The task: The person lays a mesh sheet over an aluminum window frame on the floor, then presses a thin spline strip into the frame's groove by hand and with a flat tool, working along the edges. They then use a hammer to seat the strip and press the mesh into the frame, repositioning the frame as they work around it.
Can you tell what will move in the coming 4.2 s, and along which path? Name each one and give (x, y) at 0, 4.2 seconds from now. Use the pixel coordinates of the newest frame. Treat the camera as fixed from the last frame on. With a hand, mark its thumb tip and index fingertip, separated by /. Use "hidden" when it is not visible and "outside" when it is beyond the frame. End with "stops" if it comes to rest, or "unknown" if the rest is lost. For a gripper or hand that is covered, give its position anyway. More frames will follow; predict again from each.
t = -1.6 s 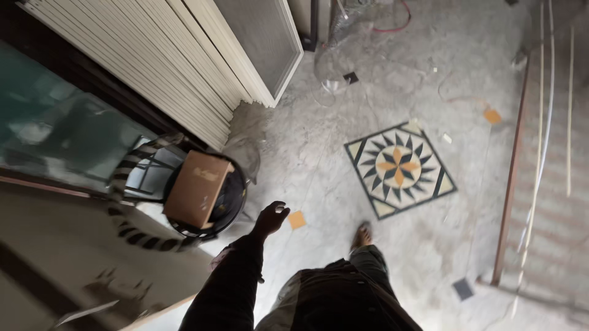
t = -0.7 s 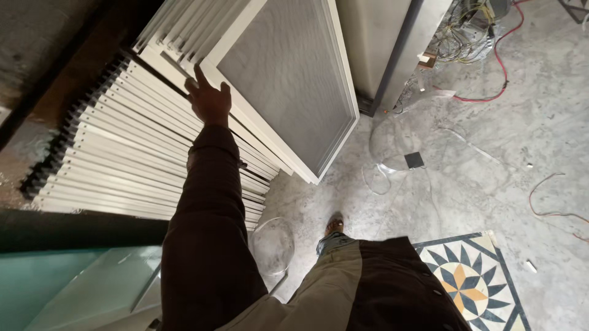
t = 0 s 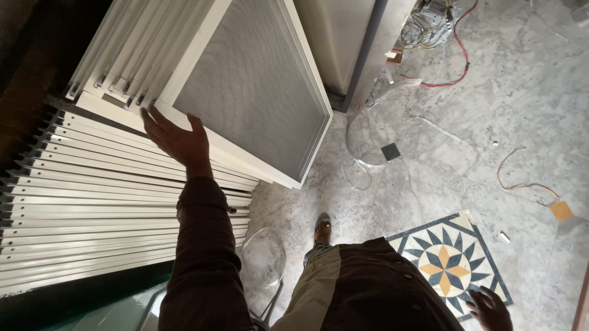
white-framed mesh window screen: (253, 85) outside
left hand: (190, 116)/(152, 106) outside

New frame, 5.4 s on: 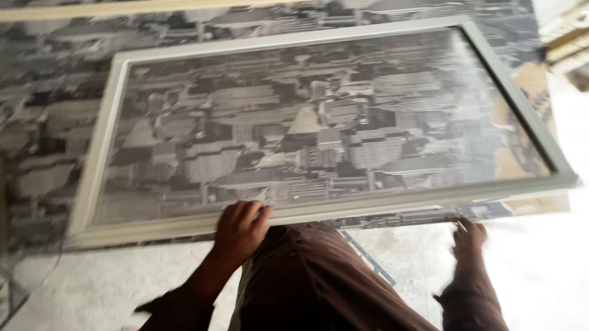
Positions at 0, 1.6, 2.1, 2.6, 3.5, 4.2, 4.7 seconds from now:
white-framed mesh window screen: (304, 129) (296, 148) stops
orange and blue hacksaw blade: hidden (291, 209) (287, 250) (283, 289) (282, 230) (374, 230) (445, 203)
long cream spline strip: hidden hidden outside (177, 13) (209, 34) (396, 213) (326, 194)
left hand: (264, 224)/(266, 208) (165, 121)/(158, 106) outside (162, 19)/(157, 8) (135, 65)/(127, 56) (304, 216)/(304, 209) (306, 205)/(301, 196)
right hand: (463, 209)/(466, 211) (315, 219)/(324, 232) unknown

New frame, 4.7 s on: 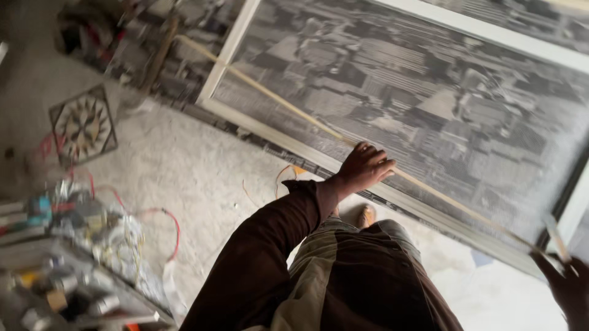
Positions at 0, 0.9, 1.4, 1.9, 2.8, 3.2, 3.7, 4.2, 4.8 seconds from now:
orange and blue hacksaw blade: (558, 239) (547, 229) (546, 230) (534, 239) (536, 258) (535, 258) (540, 262) (533, 252) outside
long cream spline strip: (410, 179) (409, 181) (410, 187) (448, 216) (468, 236) (483, 242) (472, 242) (502, 248) (563, 233)
left hand: (390, 175)/(390, 163) (379, 171)/(377, 164) (379, 179)/(376, 169) (398, 196)/(398, 188) (430, 216)/(430, 213) (468, 235)/(471, 230) (526, 269)/(522, 256) (521, 261)/(520, 251) (587, 252)/(582, 240)
right hand: (524, 252)/(541, 263) (538, 243)/(553, 237) (538, 244)/(551, 240) (522, 248)/(546, 263) (531, 269)/(544, 279) (532, 268)/(540, 273) (533, 270)/(548, 280) (533, 263)/(543, 269) outside

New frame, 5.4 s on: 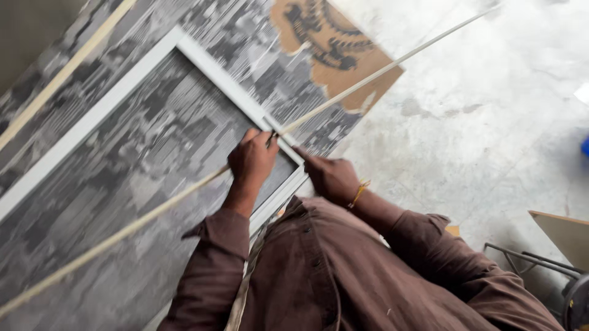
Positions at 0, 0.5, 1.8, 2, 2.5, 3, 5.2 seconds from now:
orange and blue hacksaw blade: (283, 138) (284, 134) (259, 120) (265, 136) (264, 139) (266, 138) (350, 189)
long cream spline strip: (248, 156) (266, 137) (216, 171) (202, 178) (196, 181) (197, 177) (193, 222)
left hand: (275, 139)/(270, 138) (278, 132)/(271, 134) (255, 125)/(250, 130) (249, 136)/(244, 139) (243, 132)/(239, 132) (246, 125)/(239, 124) unknown
right hand: (306, 169)/(295, 145) (294, 155)/(285, 129) (290, 144)/(268, 121) (287, 153)/(269, 132) (283, 158)/(266, 137) (292, 157)/(273, 129) (376, 233)/(372, 218)

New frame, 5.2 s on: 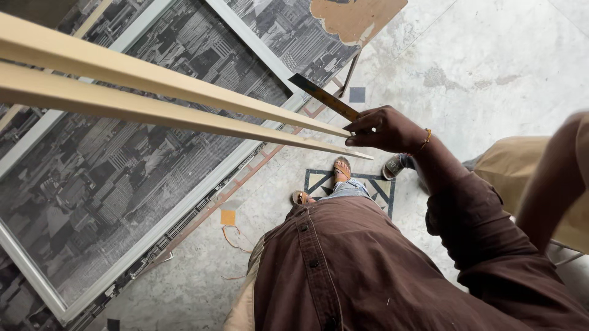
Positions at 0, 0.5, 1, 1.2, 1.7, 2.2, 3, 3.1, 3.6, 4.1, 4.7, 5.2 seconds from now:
orange and blue hacksaw blade: (326, 98) (346, 63) (318, 56) (264, 79) (172, 131) (193, 106) (223, 55) (224, 56) outside (243, 59) (248, 86) (256, 72)
long cream spline strip: (175, 109) (187, 89) (143, 162) (147, 171) (152, 186) (145, 173) (202, 111) (207, 109) (214, 109) (211, 102) (199, 111) (201, 104)
right hand: (350, 144)/(348, 131) (356, 128)/(357, 111) (348, 92)/(339, 82) (297, 106)/(286, 97) (205, 146)/(196, 138) (219, 116)/(215, 111) (250, 75)/(248, 70) (251, 77)/(249, 72) (276, 26)/(267, 14) (271, 89)/(255, 63) (265, 117)/(258, 94) (272, 107)/(264, 84)

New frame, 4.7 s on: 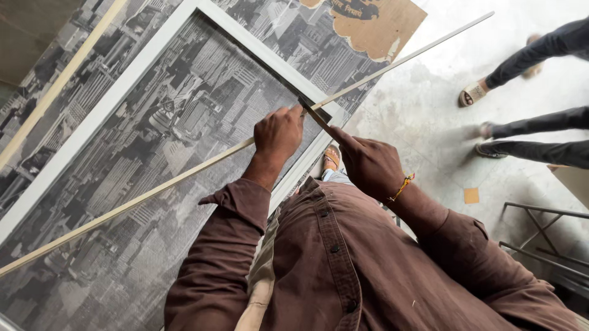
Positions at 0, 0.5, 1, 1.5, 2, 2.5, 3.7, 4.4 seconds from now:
orange and blue hacksaw blade: (318, 118) (322, 102) (316, 97) (291, 111) (249, 136) (250, 132) (288, 126) (337, 53)
long cream spline strip: (244, 145) (252, 140) (239, 153) (225, 162) (206, 195) (246, 208) (279, 211) (304, 300)
left hand: (301, 119)/(297, 114) (311, 112)/(308, 113) (311, 111)/(307, 111) (275, 111)/(271, 112) (241, 137)/(239, 135) (249, 146)/(248, 146) (271, 137)/(268, 134) (314, 147)/(309, 157)
right hand: (340, 148)/(331, 125) (345, 136)/(333, 113) (340, 128)/(325, 106) (318, 134)/(301, 114) (281, 147)/(256, 133) (288, 132)/(261, 130) (309, 119)/(286, 120) (357, 58)/(353, 62)

